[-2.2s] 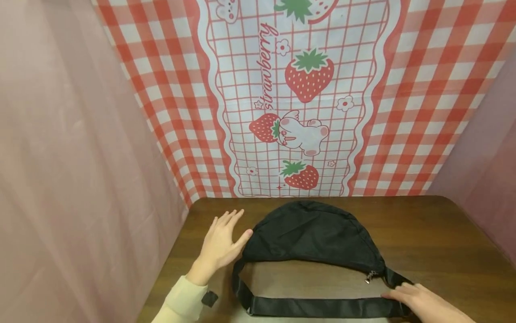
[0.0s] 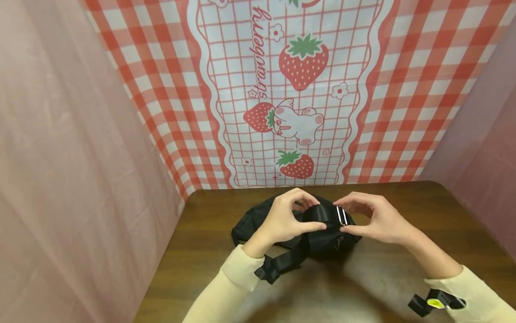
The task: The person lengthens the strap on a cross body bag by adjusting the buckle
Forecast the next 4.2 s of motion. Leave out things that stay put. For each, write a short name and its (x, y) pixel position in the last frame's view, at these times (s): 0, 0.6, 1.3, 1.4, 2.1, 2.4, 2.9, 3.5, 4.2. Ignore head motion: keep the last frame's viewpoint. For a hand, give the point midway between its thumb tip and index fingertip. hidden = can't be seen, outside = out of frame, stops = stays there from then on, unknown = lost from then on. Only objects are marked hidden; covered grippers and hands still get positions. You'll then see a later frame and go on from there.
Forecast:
right hand: (341, 218) (335, 215) (336, 211) (336, 212) (333, 209) (332, 207) (332, 208) (330, 209) (328, 211)

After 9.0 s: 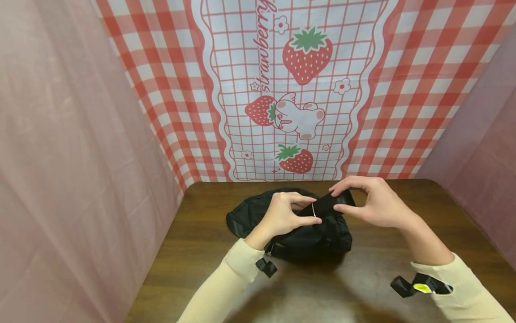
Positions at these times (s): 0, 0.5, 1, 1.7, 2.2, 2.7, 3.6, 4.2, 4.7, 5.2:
right hand: (336, 203) (338, 208) (325, 209) (340, 202) (326, 210) (329, 211) (323, 214) (338, 210) (320, 215) (327, 211)

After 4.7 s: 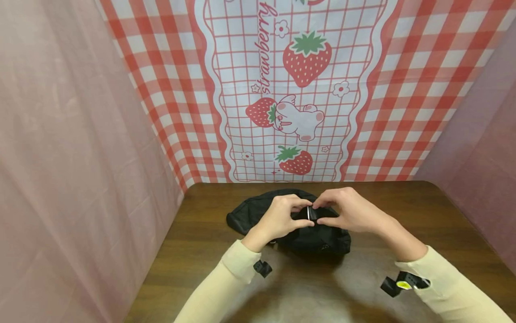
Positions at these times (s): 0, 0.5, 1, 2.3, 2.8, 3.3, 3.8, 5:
left hand: (317, 213) (315, 212) (316, 215) (311, 216) (312, 215) (311, 215) (307, 211) (312, 202)
right hand: (319, 215) (326, 211) (333, 214) (334, 213) (315, 215) (321, 214) (306, 215) (312, 203)

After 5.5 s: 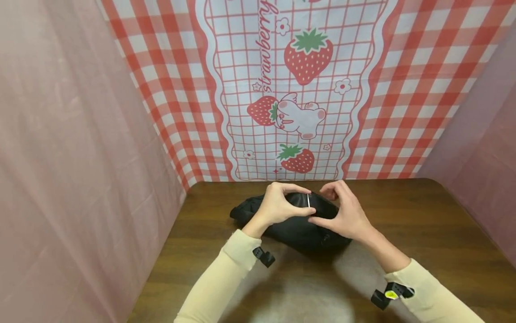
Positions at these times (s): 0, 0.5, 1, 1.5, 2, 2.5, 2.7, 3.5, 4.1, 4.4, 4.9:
left hand: (316, 200) (314, 195) (315, 199) (305, 198) (311, 196) (303, 194) (302, 193) (309, 195) stops

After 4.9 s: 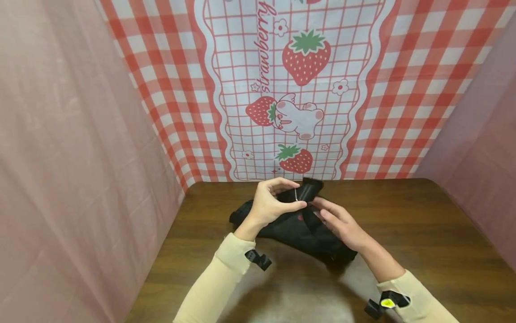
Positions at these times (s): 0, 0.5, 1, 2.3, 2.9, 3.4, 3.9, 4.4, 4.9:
right hand: (317, 204) (309, 207) (314, 207) (307, 209) (306, 206) (308, 209) (304, 204) (308, 211) (302, 206)

